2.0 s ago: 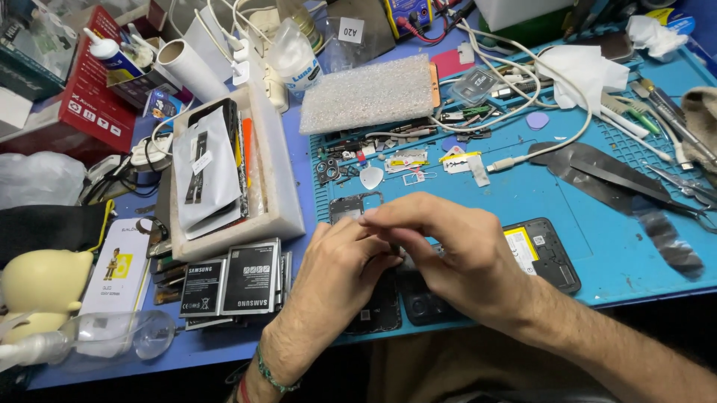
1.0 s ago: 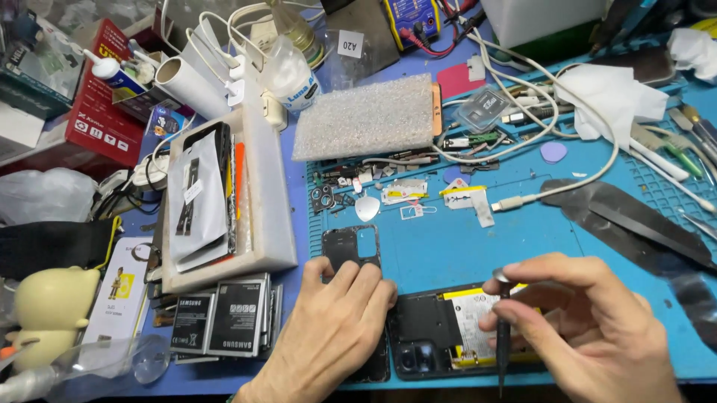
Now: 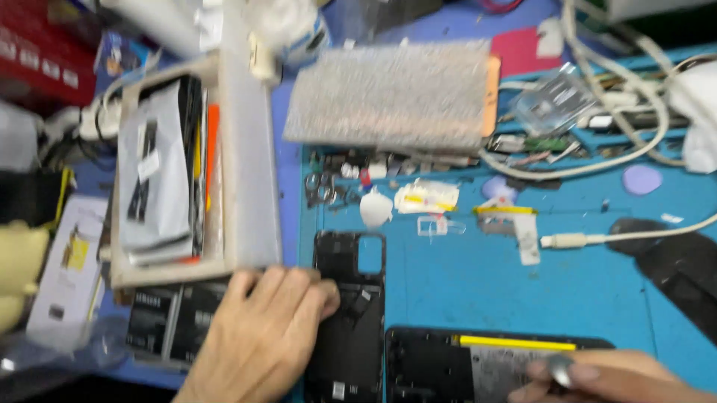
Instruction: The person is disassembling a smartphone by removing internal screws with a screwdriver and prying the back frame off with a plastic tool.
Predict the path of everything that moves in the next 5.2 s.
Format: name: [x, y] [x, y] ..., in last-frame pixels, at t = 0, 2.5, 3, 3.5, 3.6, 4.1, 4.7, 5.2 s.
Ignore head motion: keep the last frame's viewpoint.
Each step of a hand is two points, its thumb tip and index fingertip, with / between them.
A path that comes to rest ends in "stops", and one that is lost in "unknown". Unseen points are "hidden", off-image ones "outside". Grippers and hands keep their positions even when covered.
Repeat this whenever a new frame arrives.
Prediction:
dark smartphone with exposed battery: [493, 369] [493, 369] [493, 369] [493, 369] [493, 369] [513, 388] [646, 329] [494, 365]
dark precision screwdriver: [557, 381] hidden hidden hidden hidden [713, 346] stops
left hand: [328, 289]/[324, 301] [308, 265]/[317, 287] [294, 286]/[326, 300] outside/[371, 360] outside/[413, 372] outside/[433, 386] outside/[511, 354] outside

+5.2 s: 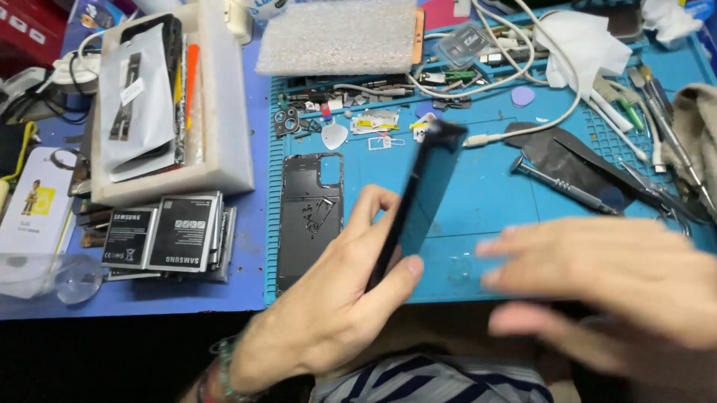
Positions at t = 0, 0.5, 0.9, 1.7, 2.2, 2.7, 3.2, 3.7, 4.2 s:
dark smartphone with exposed battery: [417, 207] [279, 182] [469, 250] [460, 240] [460, 225] [462, 222] [455, 226] stops
silver-handled metal pry blade: [677, 140] [677, 140] [677, 140] [677, 140] [626, 172] [582, 201] [544, 225] [566, 241] [588, 251]
left hand: [416, 266]/[439, 195] [303, 223]/[294, 168] [380, 263]/[442, 238] [455, 233]/[461, 213] [430, 219]/[437, 198] [470, 239]/[435, 201] [417, 208]/[434, 211] [416, 208]/[431, 214] [407, 211]/[433, 216]
right hand: [500, 316]/[494, 265] [601, 200]/[583, 186] [500, 250]/[489, 199] outside unknown

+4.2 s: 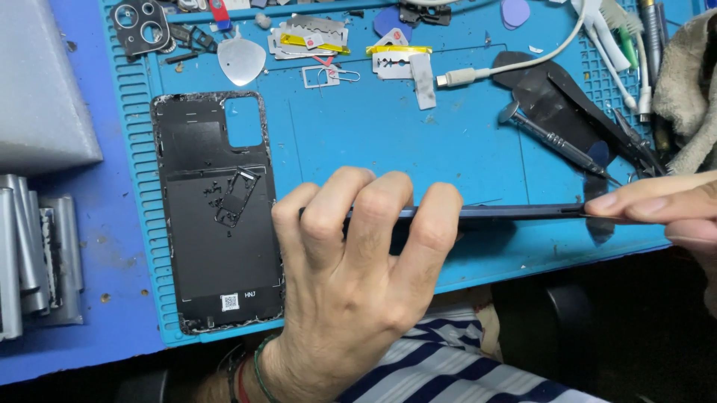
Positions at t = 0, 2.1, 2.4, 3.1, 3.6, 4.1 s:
dark smartphone with exposed battery: [462, 214] [440, 206] [441, 207] [442, 204] [441, 213] [413, 220]
silver-handled metal pry blade: [584, 216] hidden hidden hidden hidden outside
left hand: [397, 194]/[440, 200] [409, 185]/[443, 187] [411, 187]/[444, 187] [415, 182]/[445, 190] [414, 190]/[442, 202] [405, 182]/[488, 145]

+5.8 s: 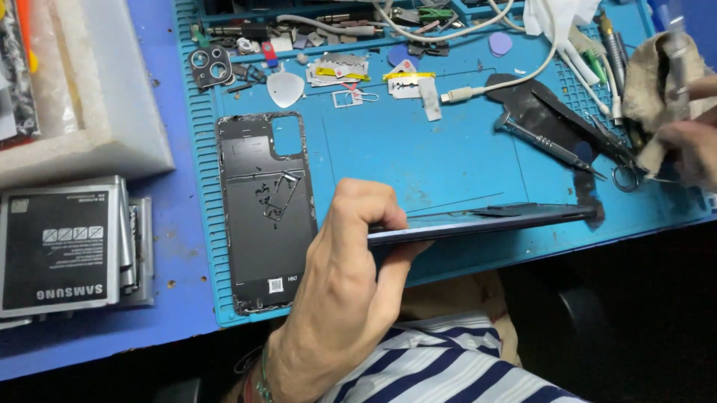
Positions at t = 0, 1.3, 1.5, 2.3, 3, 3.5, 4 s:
dark smartphone with exposed battery: [476, 224] hidden hidden [359, 246] [439, 121] [524, 111] [575, 99]
silver-handled metal pry blade: [677, 73] outside stops
purple plastic pry pick: [500, 44] [500, 44] [500, 44] [500, 48] [584, 82] [592, 126] [623, 122]
right hand: [660, 121]/[663, 124] [677, 92]/[673, 79] [654, 100]/[649, 81] [495, 53]/[502, 48] [553, 97]/[601, 42] [551, 129]/[595, 137] [582, 129]/[633, 128]

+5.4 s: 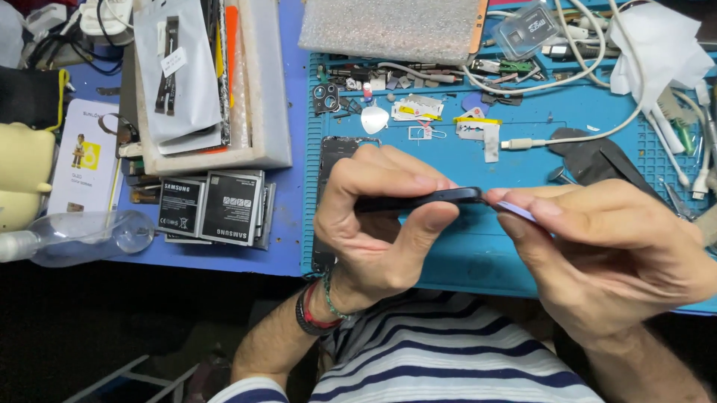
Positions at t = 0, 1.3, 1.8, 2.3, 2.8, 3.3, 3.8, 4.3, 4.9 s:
dark smartphone with exposed battery: [420, 200] [506, 218] [512, 221] [512, 226] [532, 209] [554, 229] [548, 237] [543, 239] [517, 235]
purple plastic pry pick: [515, 209] [602, 226] [619, 223] [606, 220] [627, 204] [632, 250] [594, 262] [594, 273] [586, 259]
left hand: [453, 207]/[419, 188] [537, 209]/[516, 209] [549, 211]/[516, 216] [478, 222]/[518, 219] [520, 242]/[504, 182] [560, 227]/[563, 208] [616, 261]/[580, 233] [631, 263]/[592, 238] [565, 232]/[557, 216]
right hand: [505, 212]/[538, 213] [581, 219]/[622, 235] [592, 213]/[642, 239] [586, 251]/[615, 243] [607, 255]/[621, 232] [628, 243]/[662, 263] [608, 252]/[637, 266] [609, 250]/[626, 277] [611, 286]/[596, 262]

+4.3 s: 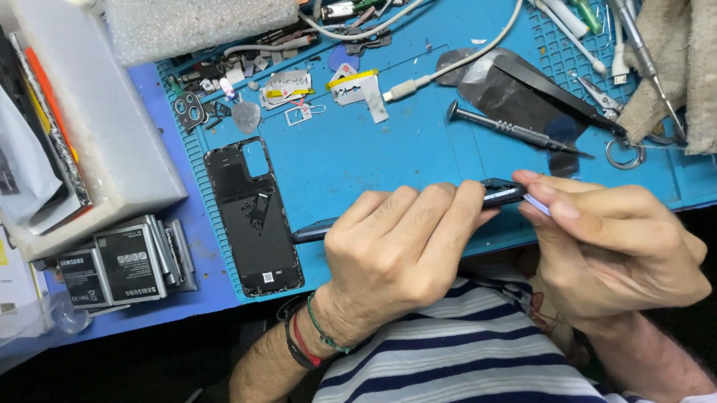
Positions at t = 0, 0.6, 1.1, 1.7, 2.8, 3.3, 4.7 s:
dark smartphone with exposed battery: [412, 213] [394, 212] [379, 219] [353, 228] [332, 228] [320, 225] [378, 195]
purple plastic pry pick: [538, 205] [486, 206] [479, 211] [396, 229] [329, 242] [298, 247] [494, 171]
left hand: [501, 217]/[472, 190] [418, 202]/[421, 180] [371, 223]/[364, 215] [364, 224]/[352, 217] [342, 234]/[330, 224] [327, 231]/[324, 222] [404, 183]/[366, 180]
right hand: [524, 185]/[545, 213] [512, 238]/[487, 216] [509, 255]/[474, 219] [425, 261]/[395, 237] [355, 269]/[328, 247] [319, 260]/[295, 250] [520, 211]/[508, 174]

